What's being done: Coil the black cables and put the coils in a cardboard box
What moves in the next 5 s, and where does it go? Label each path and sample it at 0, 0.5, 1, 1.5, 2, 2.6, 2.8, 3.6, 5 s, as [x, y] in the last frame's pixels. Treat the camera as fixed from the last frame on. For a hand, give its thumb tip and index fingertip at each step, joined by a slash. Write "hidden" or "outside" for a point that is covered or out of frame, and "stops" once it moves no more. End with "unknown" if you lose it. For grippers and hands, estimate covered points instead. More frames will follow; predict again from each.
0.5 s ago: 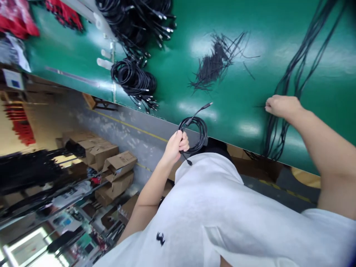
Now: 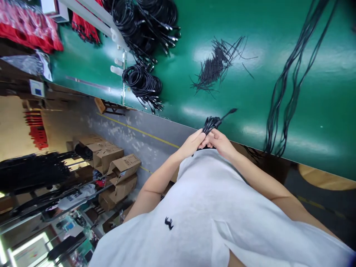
black cable: [211, 126] [194, 127] [202, 136] [194, 138] [185, 151] [189, 144] [188, 145] [201, 125] [201, 130]
left hand: [205, 131]/[206, 137] [196, 138]/[196, 127] [198, 147]/[202, 131] [196, 143]/[196, 143] [195, 149]/[192, 148] [196, 146]/[189, 141] [193, 146]/[186, 140] [192, 121]/[195, 112] [201, 130]/[201, 120]
right hand: [207, 137]/[207, 136] [192, 136]/[196, 136] [193, 141]/[197, 141] [194, 146]/[193, 143] [186, 153]/[194, 149] [185, 145]/[194, 140] [182, 144]/[191, 138] [191, 124]/[195, 121] [201, 129]/[203, 128]

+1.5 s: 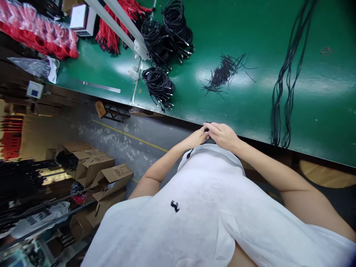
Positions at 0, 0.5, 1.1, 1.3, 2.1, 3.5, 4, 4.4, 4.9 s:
black cable: [207, 131] [199, 143] [204, 135] [203, 136] [215, 117] [212, 125] [217, 120] [232, 120] [221, 115]
left hand: [210, 133]/[210, 134] [211, 137]/[206, 139] [214, 132]/[204, 131] [211, 133]/[201, 130] [207, 112]/[211, 103] [214, 123]/[213, 114] [218, 118]/[219, 117] [225, 116]/[222, 120] [210, 110]/[215, 114]
right hand: [210, 135]/[207, 134] [203, 141]/[208, 139] [202, 132]/[210, 130] [198, 132]/[206, 128] [207, 114]/[209, 114] [215, 120]/[216, 122] [218, 117]/[218, 123] [234, 115]/[236, 110] [229, 99]/[232, 107]

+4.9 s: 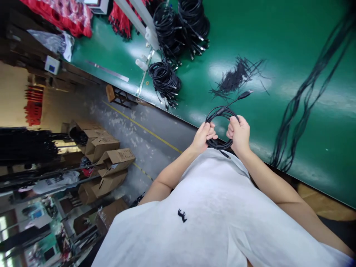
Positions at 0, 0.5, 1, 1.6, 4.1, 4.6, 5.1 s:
black cable: [221, 128] [212, 106] [160, 67] [162, 74] stops
black cable: hidden hidden hidden hidden [185, 147] [143, 144] [175, 164]
left hand: [211, 122]/[215, 127] [199, 104]/[203, 105] [148, 69]/[155, 69] [157, 79]/[151, 71] [176, 158]/[178, 160] [135, 149]/[136, 149] [169, 168]/[175, 171]
right hand: [232, 115]/[235, 122] [215, 107]/[215, 114] [202, 114]/[205, 116] [204, 125]/[206, 127] unknown

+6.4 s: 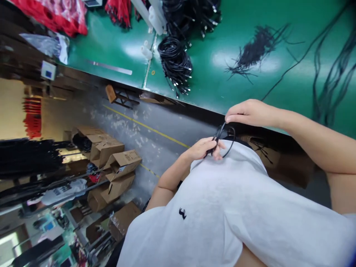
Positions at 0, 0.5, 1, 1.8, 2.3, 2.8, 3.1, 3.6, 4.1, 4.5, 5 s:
black cable: [224, 139] [195, 136] [219, 141] [225, 135] [232, 133] [184, 127] [207, 131] [211, 142] [212, 137] [196, 138] [193, 135]
left hand: [217, 139]/[221, 145] [174, 127]/[182, 126] [219, 146]/[224, 153] [229, 139]/[234, 142] [229, 128]/[233, 134] [169, 125]/[172, 124] [212, 133]/[215, 135] [193, 132]/[199, 136] [216, 143]/[220, 144] [176, 134]/[182, 138] [201, 135]/[203, 137]
right hand: [227, 121]/[228, 125] [277, 109]/[275, 110] [229, 126]/[231, 131] [231, 122]/[236, 126] unknown

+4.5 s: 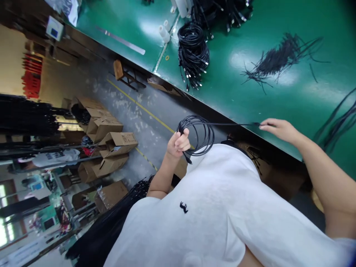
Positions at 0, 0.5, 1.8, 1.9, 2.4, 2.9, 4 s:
black cable: [196, 135] [194, 131] [224, 126] [226, 124] [230, 123] [219, 122] [227, 120]
left hand: [178, 127]/[183, 133] [203, 133]/[204, 136] [217, 113]/[217, 128] [220, 113]/[219, 129] [223, 117]/[221, 133] [223, 117]/[223, 129] [226, 123]/[221, 118]
right hand: [258, 126]/[259, 128] [235, 152]/[235, 151] [232, 117]/[227, 124] [233, 115]/[230, 120] [269, 87]/[264, 96] [309, 77]/[315, 85] [220, 122]/[221, 122]

